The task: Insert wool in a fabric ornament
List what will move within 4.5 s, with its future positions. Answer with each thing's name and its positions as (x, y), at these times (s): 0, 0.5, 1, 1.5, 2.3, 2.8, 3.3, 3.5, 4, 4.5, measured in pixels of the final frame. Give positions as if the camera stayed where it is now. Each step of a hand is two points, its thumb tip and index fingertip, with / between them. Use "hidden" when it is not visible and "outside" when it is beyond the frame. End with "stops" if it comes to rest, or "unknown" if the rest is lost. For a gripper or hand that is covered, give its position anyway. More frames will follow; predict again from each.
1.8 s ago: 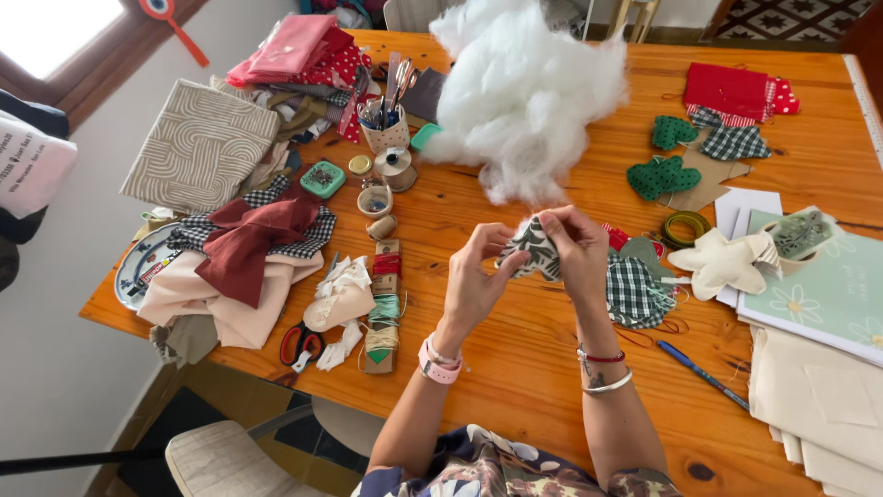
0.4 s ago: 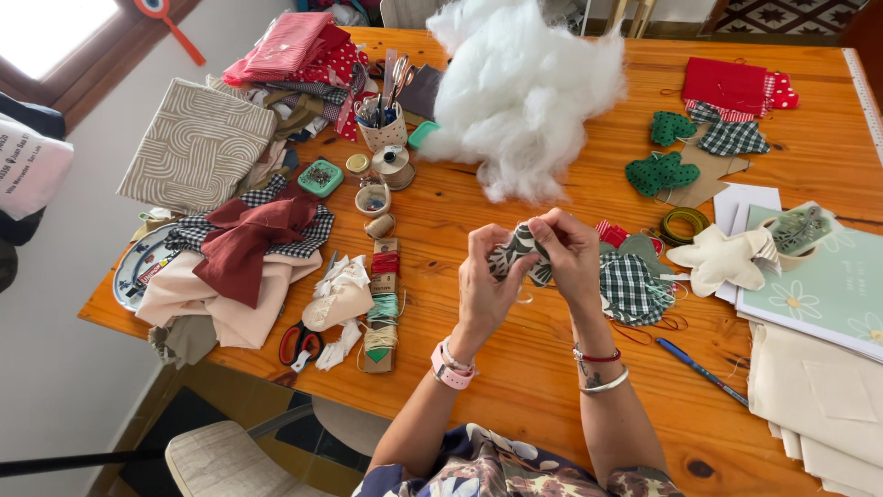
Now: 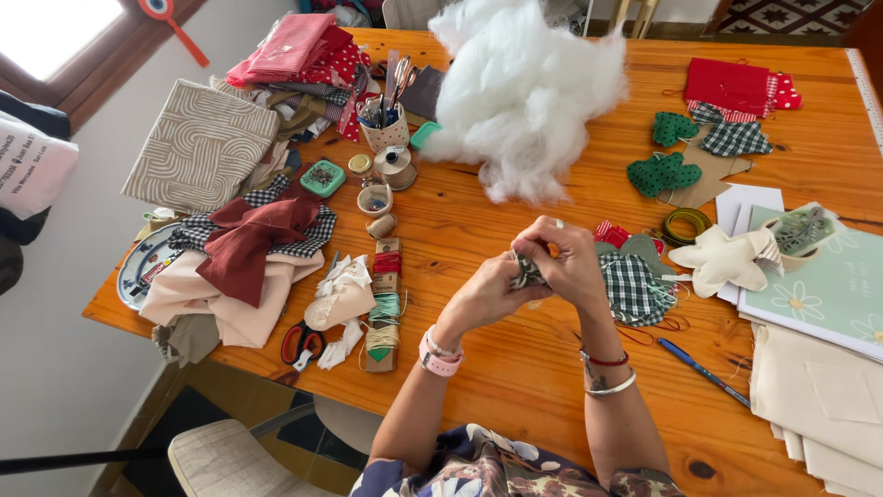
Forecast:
green and white leaf-print fabric ornament: (526, 271) (521, 255) (526, 260) (527, 270) (472, 189) (529, 162) (570, 231) (550, 261) (534, 242) (535, 247)
tuft of white wool stuffing: hidden hidden hidden hidden hidden hidden (587, 175) (521, 200) stops
left hand: (549, 295)/(522, 295) (504, 238)/(486, 213) (510, 237)/(516, 240) (538, 286)/(515, 296) (498, 214)/(483, 189) (545, 170)/(532, 186) (563, 239)/(547, 237) (563, 264)/(560, 252) (524, 233)/(516, 226) (524, 231)/(515, 221)
right hand: (511, 240)/(515, 250) (530, 223)/(525, 239) (536, 220)/(530, 233) (518, 233)/(517, 243) (498, 213)/(499, 190) (534, 221)/(523, 214) (593, 193)/(587, 189) (536, 229)/(522, 214) (534, 241)/(531, 234) (530, 227)/(538, 220)

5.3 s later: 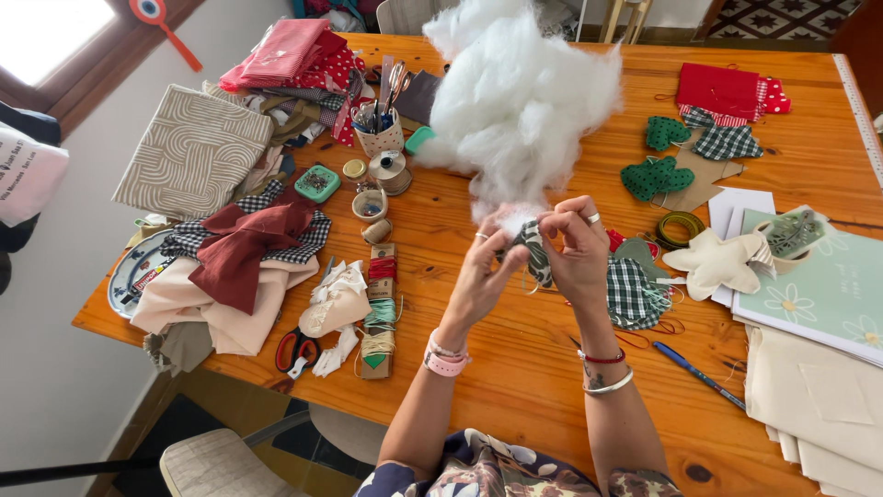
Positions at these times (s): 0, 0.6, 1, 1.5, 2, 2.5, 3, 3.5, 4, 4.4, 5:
green and white leaf-print fabric ornament: (531, 251) (541, 250) (519, 253) (526, 259) (525, 267) (532, 257) (512, 246) (518, 244) (482, 231) (543, 209) (561, 258)
left hand: (523, 248)/(524, 250) (537, 250)/(519, 250) (540, 256)/(496, 223) (537, 256)/(521, 253) (543, 269)/(522, 266) (542, 255)/(529, 252) (530, 261)/(520, 267) (525, 253)/(515, 245) (476, 236)/(478, 246) (527, 193)/(539, 192) (545, 250)/(545, 250)
right hand: (531, 226)/(537, 229) (532, 218)/(532, 233) (537, 216)/(535, 233) (531, 216)/(531, 232) (519, 222)/(521, 239) (534, 214)/(526, 230) (522, 226)/(518, 234) (529, 222)/(526, 234) (536, 203)/(539, 187) (519, 215)/(520, 212) (595, 202)/(587, 186)

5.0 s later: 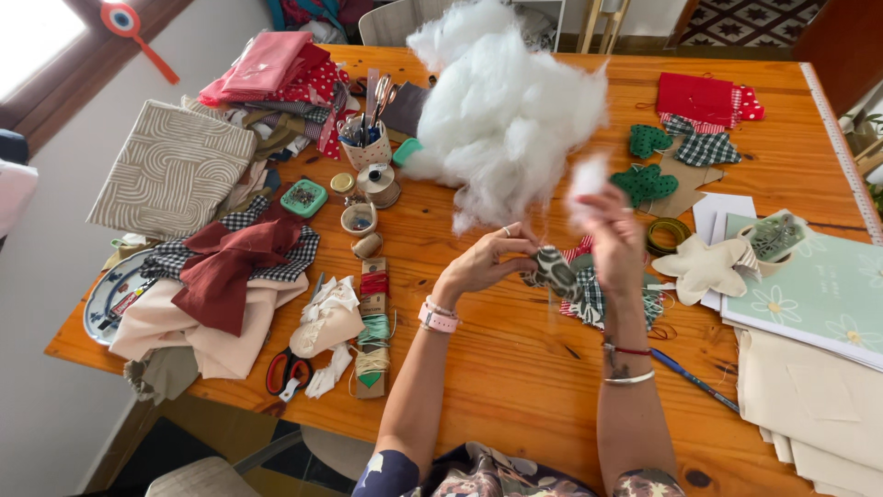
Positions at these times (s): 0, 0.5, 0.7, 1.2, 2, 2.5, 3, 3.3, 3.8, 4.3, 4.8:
green and white leaf-print fabric ornament: (555, 271) (510, 271) (520, 270) (527, 264) (536, 271) (525, 249) (528, 256) (517, 242) (516, 254) (522, 258) (528, 246)
tuft of white wool stuffing: (588, 186) (505, 230) (508, 225) (503, 232) (525, 250) (509, 235) hidden hidden hidden hidden hidden
left hand: (539, 264)/(538, 263) (506, 252)/(499, 248) (509, 254)/(501, 251) (508, 248)/(498, 246) (538, 267)/(529, 277) (522, 261)/(478, 229) (524, 262)/(502, 268) (507, 257)/(490, 235) (518, 257)/(486, 227) (534, 284)/(518, 282) (522, 269)/(525, 248)
right hand: (586, 214)/(577, 199) (506, 253)/(513, 250) (514, 244)/(518, 244) (522, 239)/(520, 239) (527, 232)/(530, 247) (537, 223)/(535, 237) (525, 230)/(522, 236) (510, 267)/(532, 207) (523, 238)/(520, 246) (522, 237)/(521, 245) (524, 250)/(528, 234)

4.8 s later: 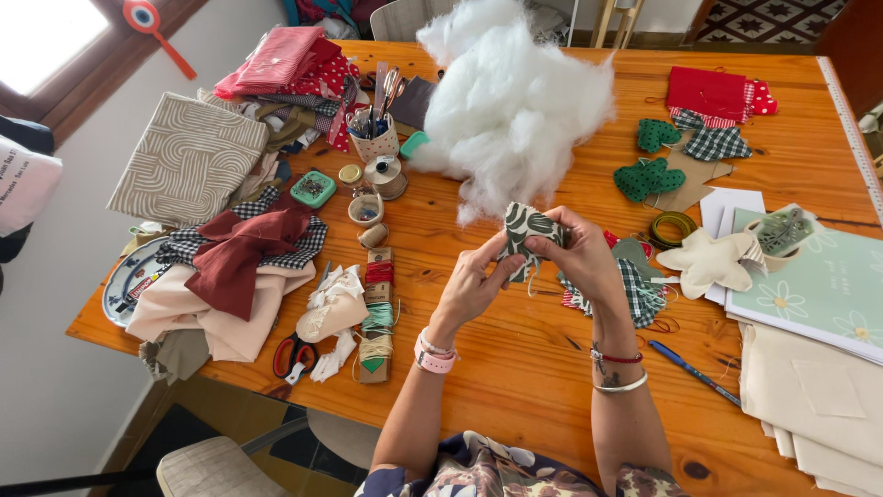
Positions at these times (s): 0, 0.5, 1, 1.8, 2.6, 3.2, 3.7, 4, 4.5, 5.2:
green and white leaf-print fabric ornament: (528, 236) (527, 235) (523, 248) (616, 195) (674, 203) stops
dark green gingham fabric heart: (636, 290) (636, 290) (636, 290) (636, 290) (605, 272) (603, 268) (490, 235) (486, 245) (473, 247) (469, 223)
left hand: (521, 259)/(524, 238) (510, 245)/(482, 224) (529, 262)/(524, 239) (558, 361)/(562, 309) (546, 291)/(549, 274) (564, 289)/(562, 264) (494, 247)/(484, 235) (496, 268)/(477, 233) (483, 245)/(486, 242) (479, 241)/(478, 232)
right hand: (524, 241)/(529, 225) (529, 228)/(527, 215) (528, 223)/(519, 221) (644, 203)/(642, 203) (613, 271)/(616, 261) (619, 270)/(621, 256) (504, 261)/(509, 224) (496, 250)/(491, 231) (480, 262)/(482, 242) (483, 230)/(479, 233)

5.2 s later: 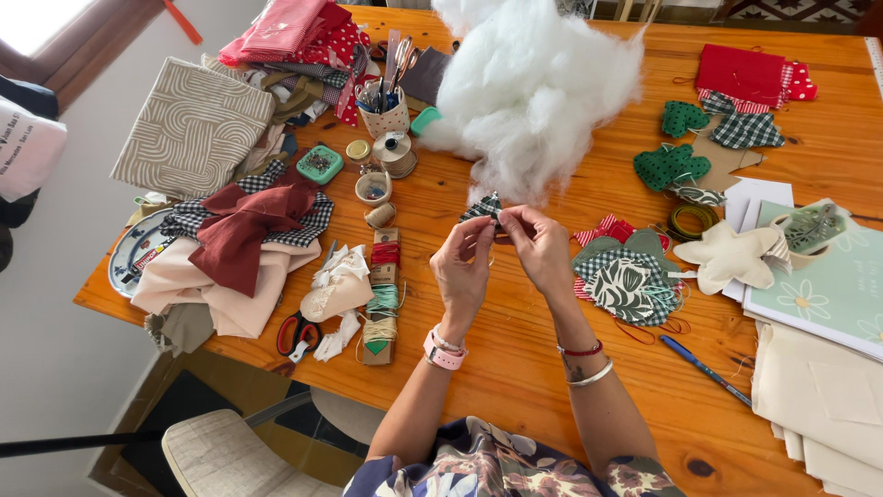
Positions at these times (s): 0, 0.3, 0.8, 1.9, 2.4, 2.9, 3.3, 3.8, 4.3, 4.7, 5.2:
dark green gingham fabric heart: (484, 217) (485, 220) (485, 223) (481, 220) (501, 253) (502, 259) (538, 182) (553, 176) (561, 258) (519, 247) (526, 255)
tuft of white wool stuffing: hidden hidden hidden hidden hidden hidden hidden (520, 215) (563, 181) (540, 193) (532, 193)
left hand: (490, 228)/(489, 218) (483, 224)/(482, 215) (485, 226)/(485, 215) (477, 232)/(487, 229) (495, 249)/(494, 250) (490, 246)/(487, 245) (543, 172)/(542, 172) (541, 169)/(537, 172) (547, 235)/(550, 233) (515, 219)/(513, 221) (515, 218)/(514, 222)
right hand: (495, 217)/(491, 219) (495, 222)/(490, 221) (490, 225)/(490, 222) (495, 229)/(497, 231) (495, 240)/(493, 244) (524, 192)/(521, 183) (515, 180)/(516, 175) (530, 214)/(535, 218) (559, 229)/(551, 220) (533, 234)/(543, 217) (528, 224)/(531, 216)

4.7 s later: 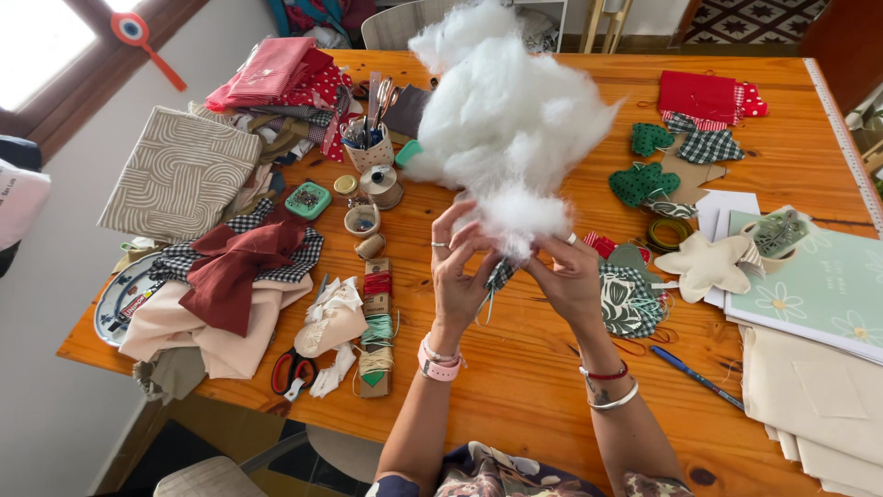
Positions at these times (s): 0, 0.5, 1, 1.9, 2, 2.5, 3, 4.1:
dark green gingham fabric heart: (504, 271) (509, 278) (529, 273) (521, 282) (534, 288) (539, 291) (540, 284) (531, 264)
tuft of white wool stuffing: (520, 218) (513, 218) (505, 228) (504, 236) (515, 241) (515, 251) (522, 254) (509, 255)
left hand: (498, 244)/(496, 246) (499, 243)/(498, 247) (517, 260)/(501, 233) (507, 261)/(500, 258) (524, 268)/(515, 265) (528, 279)/(511, 279) (519, 270)/(510, 256) (537, 275)/(516, 276)
right hand: (518, 257)/(526, 239) (512, 247)/(514, 240) (506, 251)/(522, 247) (526, 252)/(522, 242) (537, 235)/(534, 242) stops

